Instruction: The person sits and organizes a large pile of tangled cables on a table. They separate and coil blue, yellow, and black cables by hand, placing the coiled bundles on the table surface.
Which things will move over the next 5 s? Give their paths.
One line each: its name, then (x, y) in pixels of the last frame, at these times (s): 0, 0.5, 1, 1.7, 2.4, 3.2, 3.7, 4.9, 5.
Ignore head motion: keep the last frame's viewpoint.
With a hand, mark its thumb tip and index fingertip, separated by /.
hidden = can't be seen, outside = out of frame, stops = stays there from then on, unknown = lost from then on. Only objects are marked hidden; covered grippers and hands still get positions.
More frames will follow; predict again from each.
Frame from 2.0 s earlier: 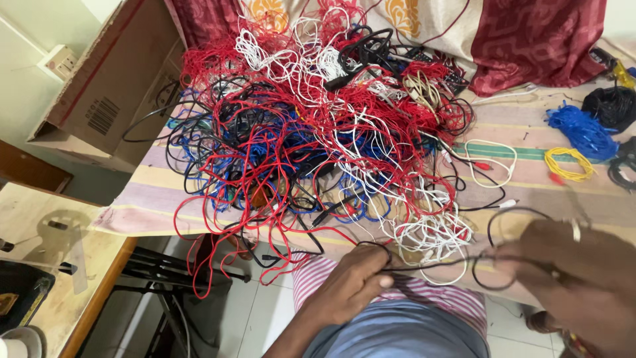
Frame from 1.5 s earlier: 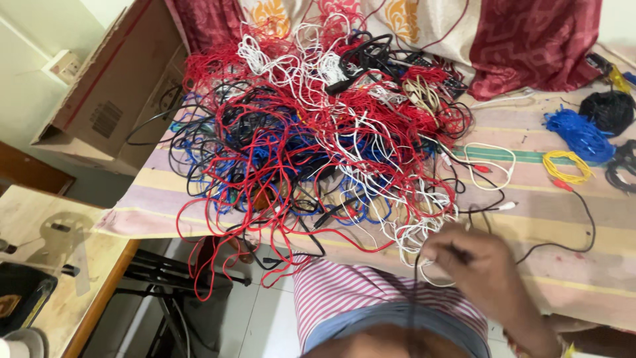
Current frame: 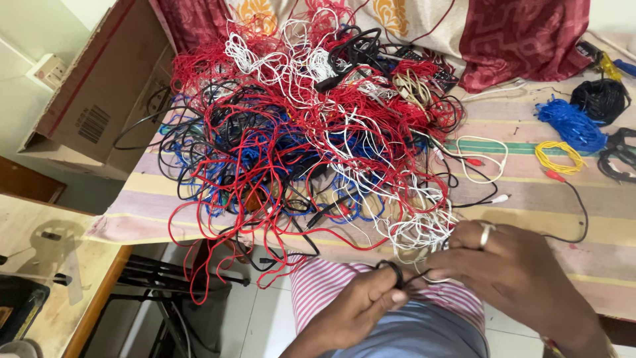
black cable with red plugs: (399, 276) (367, 256) (384, 251) (414, 306) (406, 262) (414, 282) (396, 274) (390, 282) (389, 283)
left hand: (407, 295)/(396, 298) (350, 269)/(372, 284) (390, 255)/(402, 262) (406, 332)/(419, 348) (420, 277)/(420, 281) (395, 293)/(401, 316) (372, 276)/(375, 300) (394, 272)/(400, 261) (392, 272)/(398, 262)
right hand: (447, 275)/(433, 262) (407, 291)/(404, 286) (442, 309)/(438, 290) (427, 292)/(416, 285) (455, 310)/(436, 287) (438, 282)/(418, 268) (424, 301)/(409, 278) (410, 279)/(406, 264) (409, 280)/(405, 267)

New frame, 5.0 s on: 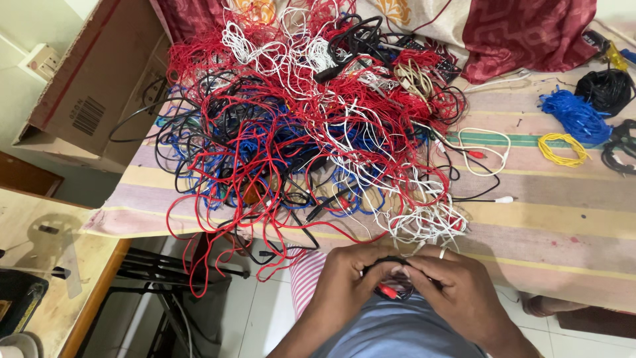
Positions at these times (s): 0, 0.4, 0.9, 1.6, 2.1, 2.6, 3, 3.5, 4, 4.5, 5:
black cable with red plugs: (390, 276) (372, 271) (381, 276) (407, 274) (393, 271) (391, 250) (392, 249) (390, 252) (395, 241) (383, 241) (367, 243)
left hand: (392, 266)/(399, 256) (358, 254)/(367, 255) (368, 259)/(376, 259) (391, 264)/(400, 263) (381, 256)/(387, 255) (377, 249)/(380, 241) (381, 251)/(385, 240) (374, 256)/(379, 236) (382, 252)/(385, 236) (371, 243)/(375, 231) (351, 235)/(353, 226)
right hand: (409, 274)/(406, 260) (434, 297)/(427, 287) (474, 268)/(465, 256) (460, 233)/(454, 225) (423, 263)/(421, 229) (417, 280)/(422, 269) (391, 266)/(401, 248) (399, 273)/(406, 261) (397, 253)/(399, 231) (393, 258)/(397, 229) (447, 273)/(435, 249)

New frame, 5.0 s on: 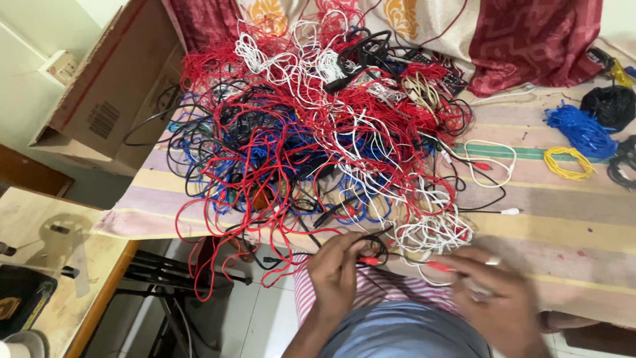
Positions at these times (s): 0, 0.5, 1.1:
black cable with red plugs: (373, 251) (363, 252) (388, 271)
left hand: (358, 242)/(360, 234) (341, 239)/(345, 233) (371, 257)/(375, 250)
right hand: (452, 283)/(441, 259) (547, 279)/(531, 260) (415, 273)/(399, 255)

